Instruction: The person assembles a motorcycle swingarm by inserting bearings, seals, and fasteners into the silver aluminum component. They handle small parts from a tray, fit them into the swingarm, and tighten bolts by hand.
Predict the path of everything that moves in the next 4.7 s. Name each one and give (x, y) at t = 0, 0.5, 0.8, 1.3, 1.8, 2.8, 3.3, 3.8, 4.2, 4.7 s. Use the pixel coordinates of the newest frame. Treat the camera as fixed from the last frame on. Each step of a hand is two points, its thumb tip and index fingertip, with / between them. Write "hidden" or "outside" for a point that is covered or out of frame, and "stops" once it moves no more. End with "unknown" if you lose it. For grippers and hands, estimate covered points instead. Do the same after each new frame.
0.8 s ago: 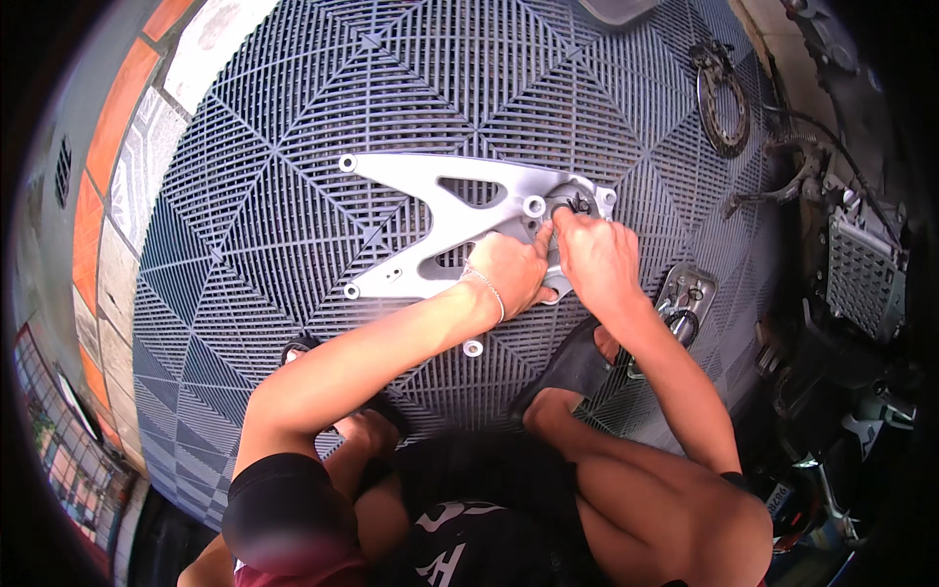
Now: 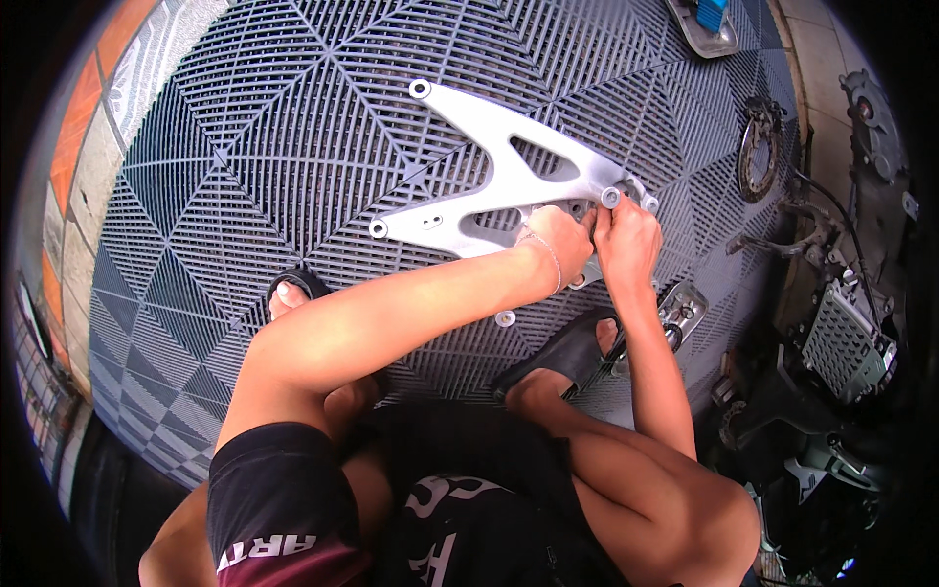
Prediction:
left hand: (574, 285)/(562, 233) (571, 282)/(552, 253) (574, 282)/(553, 250) (573, 283)/(552, 257) (574, 282)/(549, 258) (573, 282)/(549, 258) (575, 280)/(558, 252) (571, 269)/(560, 232) (551, 284)/(579, 205) (576, 278)/(577, 212)

